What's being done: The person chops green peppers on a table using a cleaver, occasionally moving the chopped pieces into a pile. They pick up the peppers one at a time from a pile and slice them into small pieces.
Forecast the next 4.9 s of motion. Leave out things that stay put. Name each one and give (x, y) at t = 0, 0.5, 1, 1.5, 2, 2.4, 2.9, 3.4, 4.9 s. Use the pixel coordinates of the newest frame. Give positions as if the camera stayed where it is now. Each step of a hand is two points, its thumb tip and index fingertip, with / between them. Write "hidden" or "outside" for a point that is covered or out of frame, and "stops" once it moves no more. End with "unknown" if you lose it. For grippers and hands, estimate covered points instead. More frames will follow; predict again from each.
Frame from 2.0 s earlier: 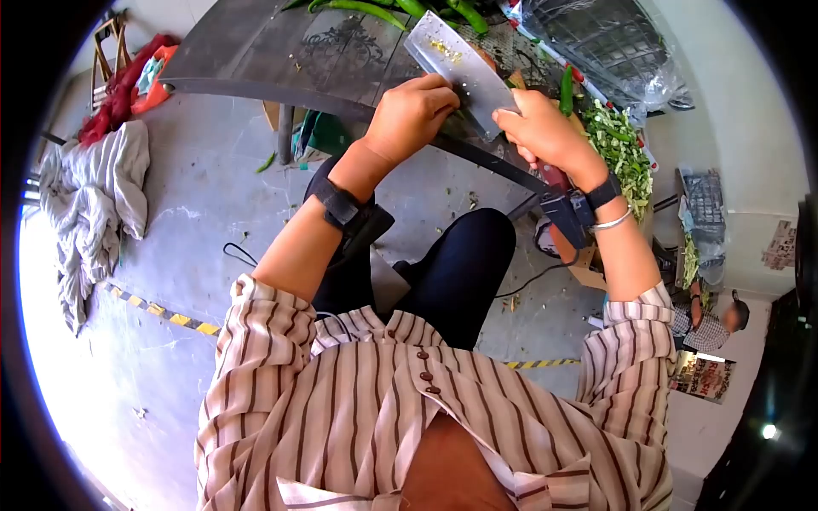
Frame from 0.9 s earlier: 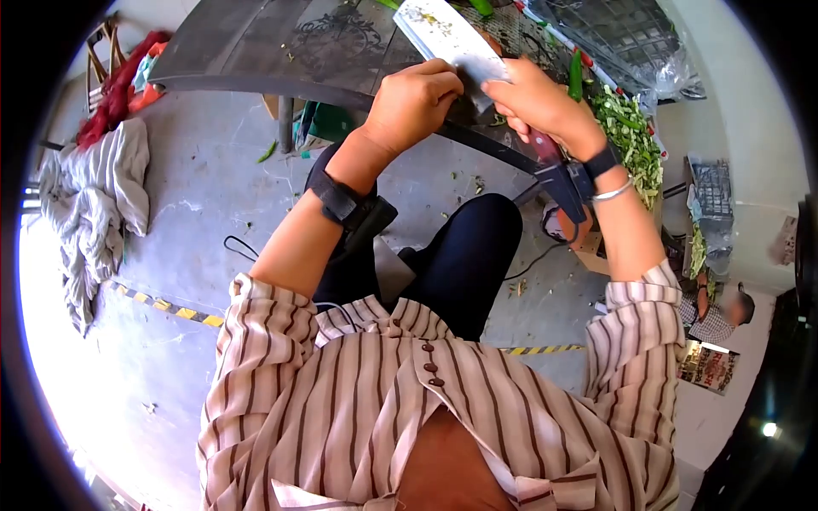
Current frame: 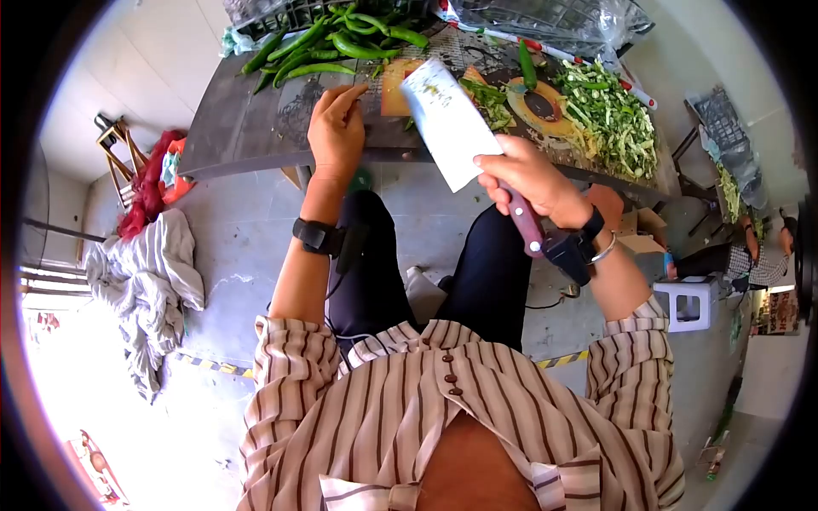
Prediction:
cleaver with wooden handle: (452, 128) (488, 123) (567, 134) (560, 170) (545, 168) (533, 168) (563, 151) (551, 139) (610, 169)
small bunch of sliced green pepper: (489, 102) (489, 102) (489, 102) (497, 118) (483, 113) (495, 113) (483, 102) (489, 105) (456, 90)
left hand: (356, 104)/(363, 87) (359, 108)/(370, 95) (361, 112)/(372, 98) (507, 99)/(503, 84) (475, 84)/(473, 78) (496, 109)/(498, 94) (464, 116)/(467, 104) (476, 94)/(481, 87) (450, 112)/(449, 70)
right hand: (475, 160)/(481, 165) (505, 148)/(509, 154) (570, 169)/(570, 175) (564, 205)/(558, 208) (555, 202)/(549, 209) (543, 205)/(536, 209) (572, 189)/(567, 192) (560, 175)/(557, 182) (614, 203)/(610, 208)

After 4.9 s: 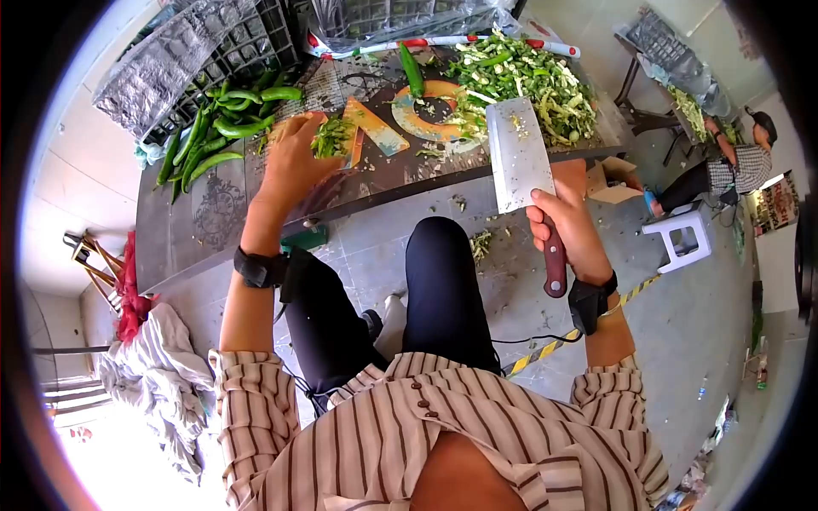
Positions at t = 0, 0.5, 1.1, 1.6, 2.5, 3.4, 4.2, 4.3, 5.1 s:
cleaver with wooden handle: (521, 156) (554, 174) (553, 172) (469, 182) (535, 160) (531, 176) (491, 131) (508, 122) (454, 132)
left hand: (336, 160)/(322, 117) (471, 137)/(465, 112) (406, 103)/(405, 103) (324, 154)/(320, 129) (443, 114)/(439, 100) (403, 86)/(401, 80) (305, 163)/(304, 146) (308, 165)/(307, 144) (317, 186)/(307, 142)
right hand: (536, 193)/(534, 199) (566, 214)/(559, 216) (563, 212)/(557, 215) (498, 222)/(499, 230) (556, 198)/(551, 201) (555, 216)/(546, 215) (507, 154)/(509, 159) (520, 147)/(520, 150) (471, 155)/(476, 159)

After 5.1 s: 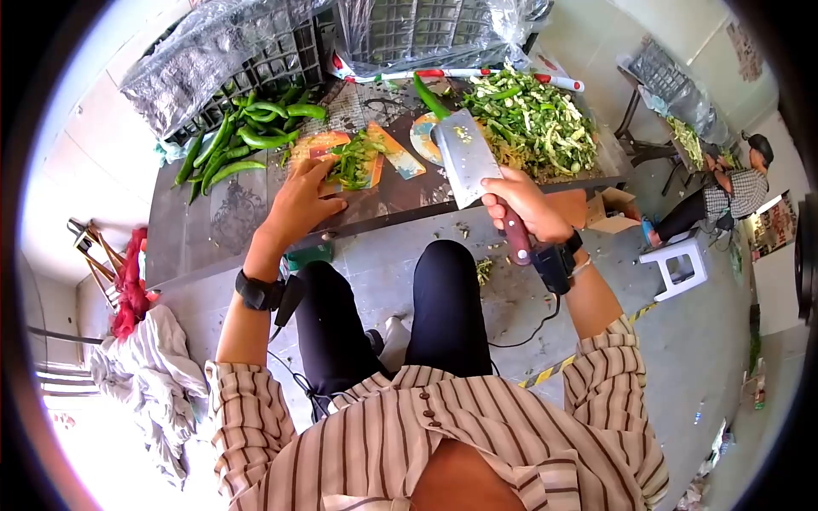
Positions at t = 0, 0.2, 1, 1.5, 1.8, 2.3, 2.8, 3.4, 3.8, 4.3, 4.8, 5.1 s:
cleaver with wooden handle: (468, 160) (488, 162) (449, 170) (397, 189) (390, 194) (398, 195) (402, 196) (420, 184) outside (380, 152) (266, 211) (306, 173)
small bunch of sliced green pepper: (354, 160) (353, 160) (358, 154) (367, 154) (380, 165) (387, 175) (392, 175) (403, 157) outside hidden hidden hidden
long slender green pepper: (235, 167) (235, 167) (235, 167) (235, 167) (235, 167) (235, 167) (235, 167) (235, 167) (235, 167) (235, 167) (235, 167) (253, 161)
left hand: (337, 202)/(331, 159) (344, 200)/(333, 155) (353, 180)/(348, 132) (361, 181)/(369, 136) (388, 183)/(383, 148) (374, 134)/(384, 119) (380, 155)/(380, 145) (281, 200)/(276, 188) (277, 203)/(272, 185) (271, 207)/(267, 191) (223, 217)/(219, 200) (224, 218)/(220, 203)
right hand: (483, 182)/(486, 186) (502, 183)/(504, 186) (464, 196)/(465, 201) (408, 217)/(408, 220) (401, 221)/(400, 223) (412, 224)/(413, 231) (418, 224)/(420, 231) (441, 214)/(447, 227) (459, 1)/(479, 23) (414, 177)/(422, 186) (282, 228)/(290, 231) (319, 192)/(323, 197)

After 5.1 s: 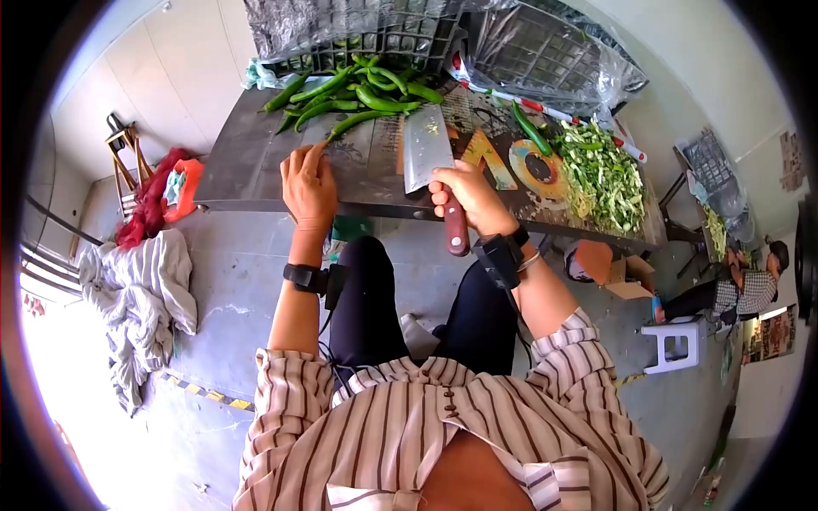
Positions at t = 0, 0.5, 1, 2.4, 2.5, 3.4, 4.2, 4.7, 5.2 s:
cleaver with wooden handle: (428, 149) (540, 181) (578, 203) (590, 213) (588, 218) (661, 244) (564, 279) (600, 280) (520, 211)
right hand: (434, 171)/(435, 176) (540, 200)/(539, 204) (577, 221)/(577, 224) (587, 235)/(577, 249) (585, 240)/(575, 254) (628, 274)/(653, 257) (543, 319)/(565, 301) (567, 317)/(568, 315) (533, 245)/(527, 258)

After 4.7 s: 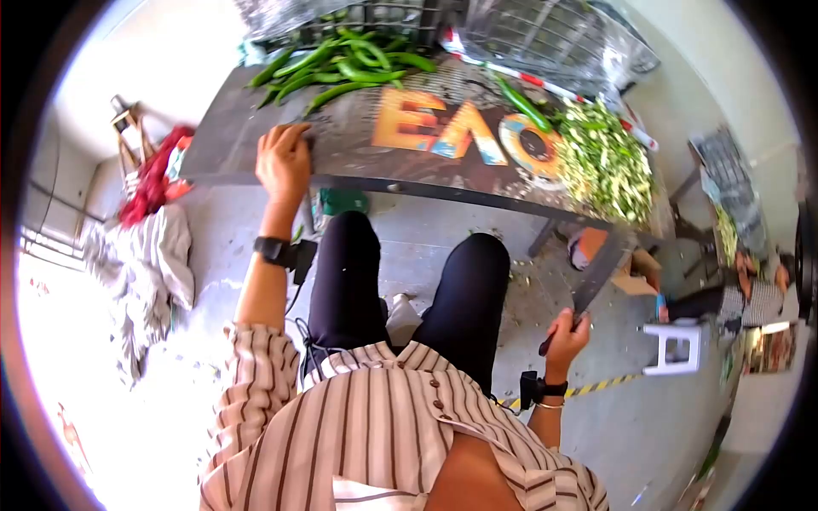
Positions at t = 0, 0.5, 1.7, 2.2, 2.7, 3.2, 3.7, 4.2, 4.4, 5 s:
cleaver with wooden handle: (598, 272) (507, 189) (505, 184) (520, 156) (467, 131) (459, 133) (469, 113) (497, 145) (538, 146) (538, 146)
long slender green pepper: (337, 91) (337, 91) (398, 130) (417, 146) (419, 150) (419, 152) (414, 147) (419, 147) (418, 147) (441, 140)
left hand: (298, 137)/(306, 125) (299, 135)/(306, 125) (406, 159)/(418, 147) (438, 153)/(442, 145) (445, 161)/(443, 151) (444, 158)/(444, 153) (445, 159)/(442, 155) (444, 164)/(450, 152) (443, 163)/(456, 151) (444, 175)/(454, 163)
right hand: (560, 310)/(561, 307) (520, 227)/(512, 241) (513, 226)/(499, 233) (536, 202)/(529, 211) (480, 178)/(486, 185) (469, 173)/(477, 181) (475, 138)/(477, 144) (512, 171)/(514, 180) (545, 170)/(544, 177) (540, 193)/(537, 201)

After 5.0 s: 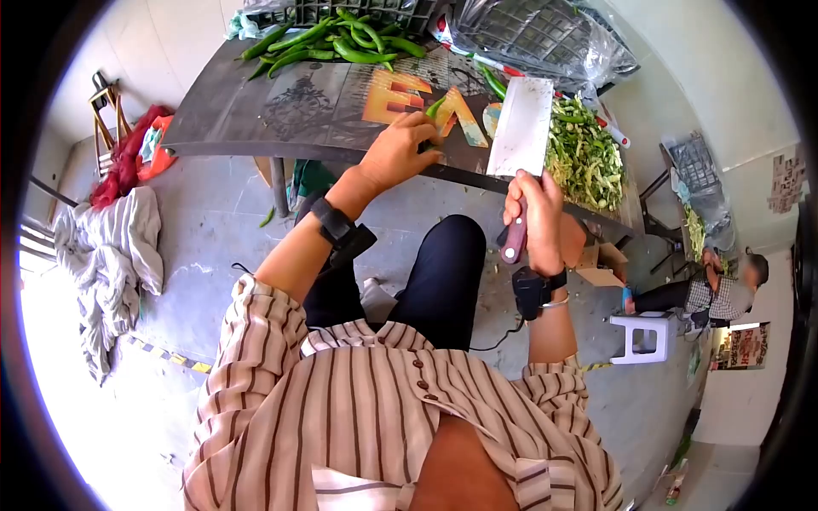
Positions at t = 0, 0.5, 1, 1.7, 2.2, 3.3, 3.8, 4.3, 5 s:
cleaver with wooden handle: (521, 129) (509, 135) (503, 106) (457, 103) (457, 103) (448, 99) (447, 96) (447, 94) (437, 91)
long slender green pepper: (427, 120) (423, 137) (434, 143) (433, 145) (433, 147) (424, 135) stops
left hand: (429, 153)/(440, 142) (401, 125)/(416, 123) (424, 144)/(426, 135) (425, 144)/(425, 137) (423, 144)/(423, 137) (400, 122)/(410, 104) (401, 118)/(403, 117) (395, 119)/(409, 120) (395, 119)/(412, 121)
right hand: (522, 172)/(519, 179) (512, 181)/(511, 188) (500, 166)/(500, 172) (460, 157)/(464, 168) (460, 156)/(464, 167) (460, 153)/(462, 158) (462, 146)/(465, 151) (463, 142)/(463, 150) (455, 137)/(458, 146)

